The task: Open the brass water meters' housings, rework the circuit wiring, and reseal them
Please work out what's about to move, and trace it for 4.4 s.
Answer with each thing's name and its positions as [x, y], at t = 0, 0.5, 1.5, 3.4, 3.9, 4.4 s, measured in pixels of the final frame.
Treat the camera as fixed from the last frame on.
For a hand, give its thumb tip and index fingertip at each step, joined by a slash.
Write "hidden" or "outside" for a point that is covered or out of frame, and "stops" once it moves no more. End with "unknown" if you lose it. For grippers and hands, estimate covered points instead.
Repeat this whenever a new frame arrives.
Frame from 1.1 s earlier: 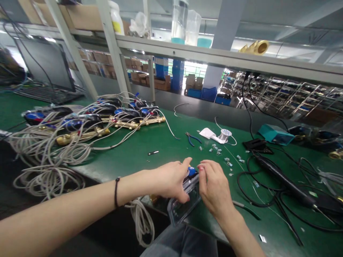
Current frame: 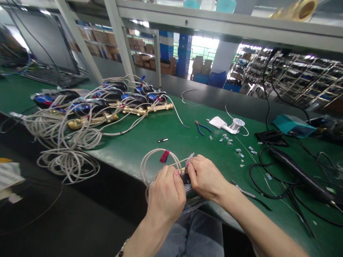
brass water meter with black housing and cables: [185, 184] [185, 182] [187, 177] [195, 176] [197, 175] [200, 163]
left hand: [176, 173]/[180, 182] [175, 172]/[180, 181] [191, 179]/[183, 176] [171, 175]/[172, 168] unknown
right hand: [187, 164]/[187, 174] [187, 164]/[188, 173] [191, 151]/[191, 164] [209, 168]/[206, 163] [205, 172]/[205, 167] [208, 163]/[207, 158]

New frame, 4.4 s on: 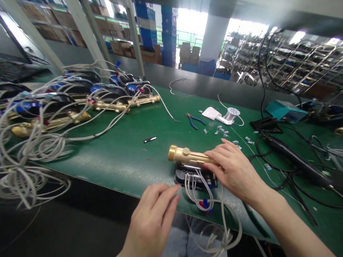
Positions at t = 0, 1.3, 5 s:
white sealant tube: [214, 114] [214, 114] [277, 131]
left hand: [174, 201]/[180, 189] [165, 198]/[168, 192] [152, 172]/[151, 176]
right hand: [206, 164]/[204, 158] [207, 164]/[204, 158] [290, 135]/[287, 135]

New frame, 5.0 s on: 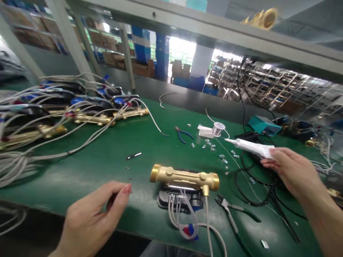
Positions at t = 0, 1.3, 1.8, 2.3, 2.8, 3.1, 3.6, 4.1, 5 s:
white sealant tube: [255, 148] [183, 198] [185, 195] [190, 182] [189, 182] [190, 180] [187, 181] [179, 183] [180, 188]
left hand: [131, 198]/[130, 202] [176, 207]/[181, 191] [183, 199]/[186, 200] [181, 184]/[186, 189] [179, 181]/[184, 187] [177, 179]/[181, 189] [175, 186]/[182, 171] [178, 182]/[181, 195] [178, 181]/[192, 183]
right hand: [266, 151]/[265, 151] [189, 201]/[184, 199] [192, 198]/[183, 200] [192, 188]/[186, 189] [191, 185]/[187, 188] [194, 183]/[188, 190] [190, 192]/[185, 191] [194, 184]/[190, 176] [193, 193]/[180, 185]

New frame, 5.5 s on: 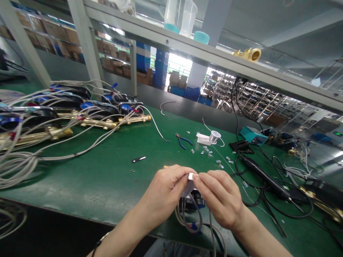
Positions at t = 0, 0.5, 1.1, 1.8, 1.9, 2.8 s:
white sealant tube: [190, 181] [195, 181] [192, 183] [193, 183] [193, 184] [192, 188]
left hand: [190, 175]/[201, 177] [192, 181]/[198, 178] [189, 177]/[194, 179] [189, 176]/[193, 180] [190, 177]/[194, 180] [176, 187]/[184, 176]
right hand: [202, 192]/[191, 182] [197, 182]/[196, 179] [201, 182]/[196, 180] [204, 183]/[195, 177] [204, 185]/[194, 177] [197, 191]/[189, 181]

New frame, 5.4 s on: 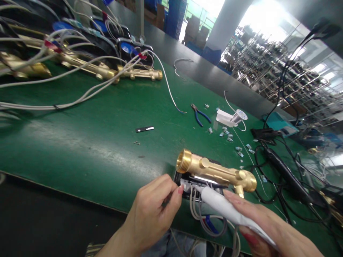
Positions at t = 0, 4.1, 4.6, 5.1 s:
white sealant tube: hidden [272, 138] [247, 130] [231, 125]

